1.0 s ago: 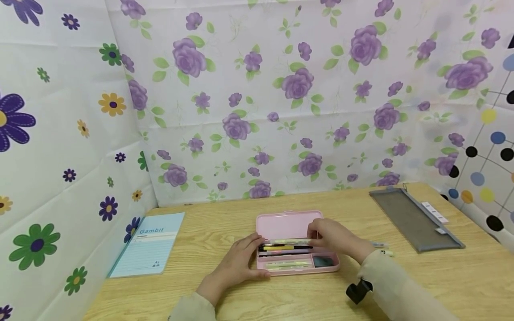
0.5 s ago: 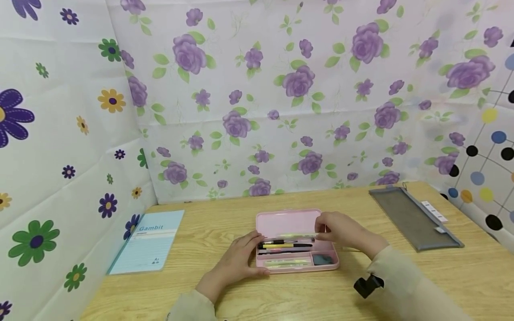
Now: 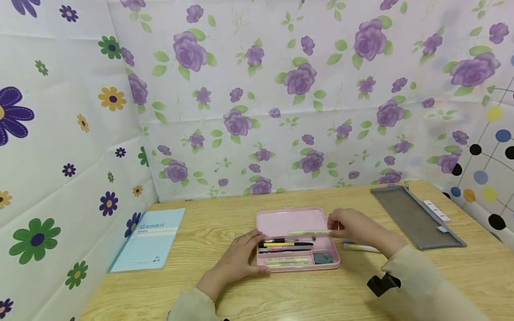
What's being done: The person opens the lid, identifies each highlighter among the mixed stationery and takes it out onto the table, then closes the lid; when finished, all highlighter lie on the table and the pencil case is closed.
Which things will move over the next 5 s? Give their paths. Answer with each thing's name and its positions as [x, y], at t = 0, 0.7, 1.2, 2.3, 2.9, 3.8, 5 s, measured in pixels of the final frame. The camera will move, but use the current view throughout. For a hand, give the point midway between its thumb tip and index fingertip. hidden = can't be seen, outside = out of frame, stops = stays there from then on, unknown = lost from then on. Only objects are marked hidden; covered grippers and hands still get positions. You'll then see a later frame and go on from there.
pale yellow-green highlighter: [312, 233] [330, 235] [345, 238] [368, 251] stops
right hand: [324, 232] [344, 237] [358, 242] [379, 253] [378, 254] [378, 254] [359, 235]

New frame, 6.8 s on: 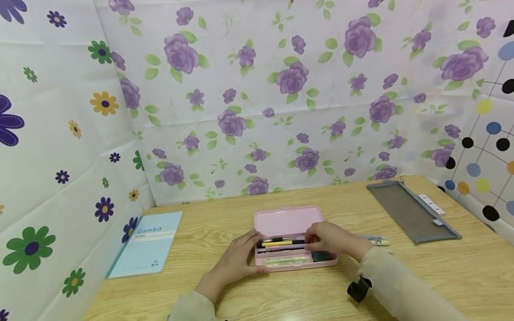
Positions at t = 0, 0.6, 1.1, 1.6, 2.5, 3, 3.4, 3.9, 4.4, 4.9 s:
pink and purple highlighter: [287, 247] [287, 246] [287, 246] [289, 246] [305, 233] [321, 228] [331, 226] [342, 225] [351, 226] [355, 230]
right hand: [302, 246] [300, 246] [300, 245] [301, 243] [317, 232] [329, 226] [339, 225] [354, 225] [361, 227] [363, 229]

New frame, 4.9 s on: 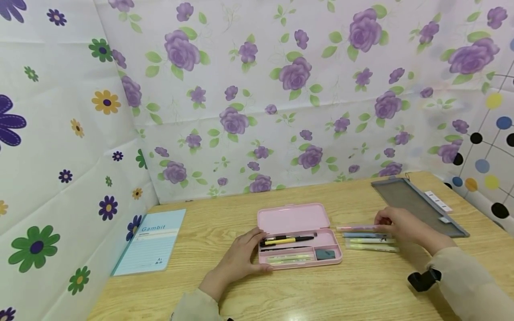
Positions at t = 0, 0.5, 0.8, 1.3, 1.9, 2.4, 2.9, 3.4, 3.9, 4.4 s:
right hand: [368, 227] [368, 229] [367, 230] [367, 227] [361, 218] [349, 218] [330, 224] [313, 238] [301, 252] [296, 257]

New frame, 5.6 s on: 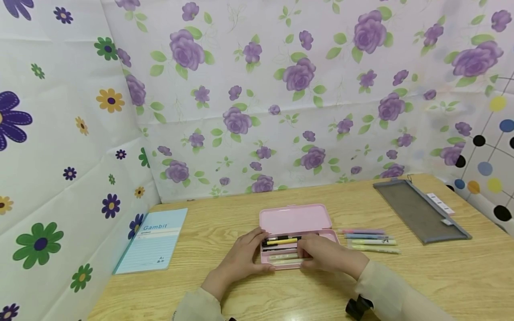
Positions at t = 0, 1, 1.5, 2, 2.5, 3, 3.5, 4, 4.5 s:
pale green highlighter: [288, 262] [290, 261] [292, 260] [296, 253] [308, 244] [326, 240] [341, 243] [357, 247] [369, 249]
right hand: [298, 259] [298, 258] [298, 259] [302, 252] [315, 243] [332, 240] [346, 244] [359, 248] [371, 250]

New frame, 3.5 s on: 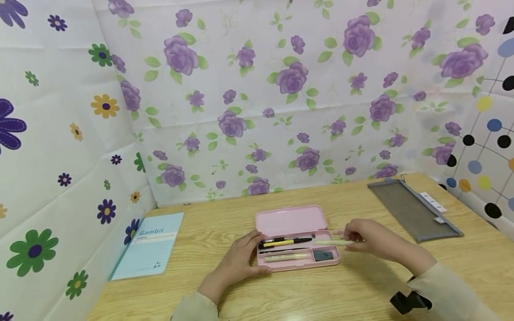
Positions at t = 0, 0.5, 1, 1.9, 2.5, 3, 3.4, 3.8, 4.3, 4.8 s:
pale green highlighter: [334, 243] [349, 245] [361, 247] [365, 251] [366, 252] [377, 254] stops
right hand: [341, 243] [354, 248] [365, 250] [371, 254] [371, 255] [369, 248] [360, 238] [342, 234] [321, 240] [303, 247]

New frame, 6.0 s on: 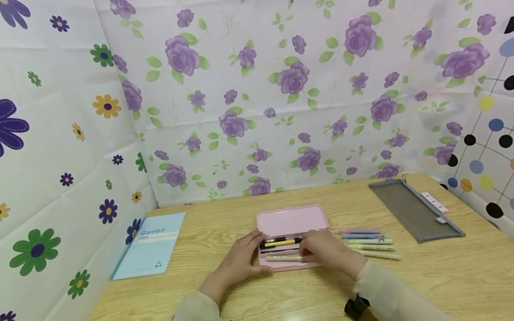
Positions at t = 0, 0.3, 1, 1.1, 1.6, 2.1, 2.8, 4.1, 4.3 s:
pale yellow highlighter: [287, 258] [286, 258] [288, 256] [289, 253] [294, 246] [309, 238] [331, 237] [367, 256] [368, 258]
right hand: [298, 256] [298, 255] [300, 250] [301, 248] [307, 241] [322, 235] [344, 237] [379, 256] [380, 258]

